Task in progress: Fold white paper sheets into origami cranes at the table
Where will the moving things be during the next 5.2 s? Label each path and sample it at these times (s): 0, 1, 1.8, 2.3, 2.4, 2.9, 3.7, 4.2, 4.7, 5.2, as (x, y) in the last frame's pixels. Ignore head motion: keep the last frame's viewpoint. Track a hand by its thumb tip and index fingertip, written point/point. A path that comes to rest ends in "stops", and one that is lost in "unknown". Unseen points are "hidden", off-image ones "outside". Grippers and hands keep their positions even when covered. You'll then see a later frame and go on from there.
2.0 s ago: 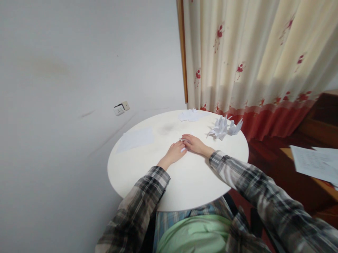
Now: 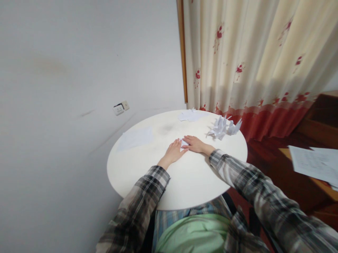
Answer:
left hand: (188, 149)/(182, 141) (182, 144)/(182, 144) (188, 150)/(184, 141) (185, 146)/(185, 143) (185, 145)/(185, 143) (184, 146)/(184, 142) (182, 142)/(183, 140) (182, 142)/(183, 140) (181, 144)/(184, 138) (179, 146)/(184, 142)
right hand: (182, 147)/(182, 140) (184, 144)/(183, 142) (187, 142)/(184, 142) (185, 144)/(183, 142) (185, 144)/(182, 142) (186, 143)/(183, 143) (187, 142)/(184, 142) (187, 143)/(185, 142) (187, 142)/(184, 142) (190, 143)/(184, 141)

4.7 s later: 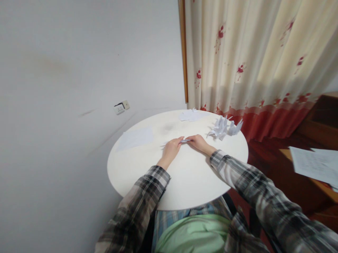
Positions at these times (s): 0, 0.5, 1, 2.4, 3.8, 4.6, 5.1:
left hand: (181, 144)/(184, 138) (179, 146)/(184, 142) (184, 146)/(184, 141) (183, 146)/(184, 144) stops

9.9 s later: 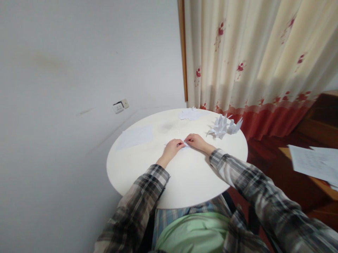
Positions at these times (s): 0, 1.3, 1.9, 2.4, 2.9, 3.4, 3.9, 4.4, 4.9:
left hand: (185, 145)/(184, 146) (183, 146)/(182, 145) (181, 145)/(182, 145) (179, 143)/(183, 140) (178, 144)/(181, 141) (178, 144)/(176, 140) (180, 143)/(182, 141) stops

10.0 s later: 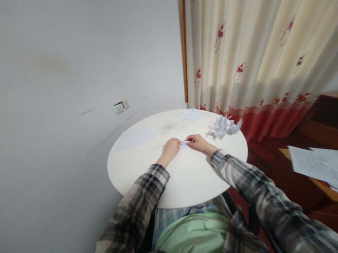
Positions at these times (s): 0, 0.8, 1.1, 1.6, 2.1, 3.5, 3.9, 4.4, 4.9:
white folded origami paper: (183, 144) (183, 146) (183, 147) (183, 145) (183, 145) (181, 138) (176, 131) (178, 137) (184, 142)
left hand: (180, 144)/(180, 145) (180, 145)/(181, 142) (183, 145)/(183, 143) (180, 143)/(181, 142) (181, 144)/(182, 143) (175, 139)/(176, 139) (172, 136)/(173, 134) (176, 139)/(177, 135) (183, 143)/(186, 141)
right hand: (189, 143)/(186, 143) (188, 143)/(187, 143) (186, 145)/(184, 144) (187, 141)/(186, 141) (187, 141)/(185, 141) (192, 133)/(192, 132) (191, 134)/(190, 135) (188, 136)/(186, 142) (185, 141)/(183, 140)

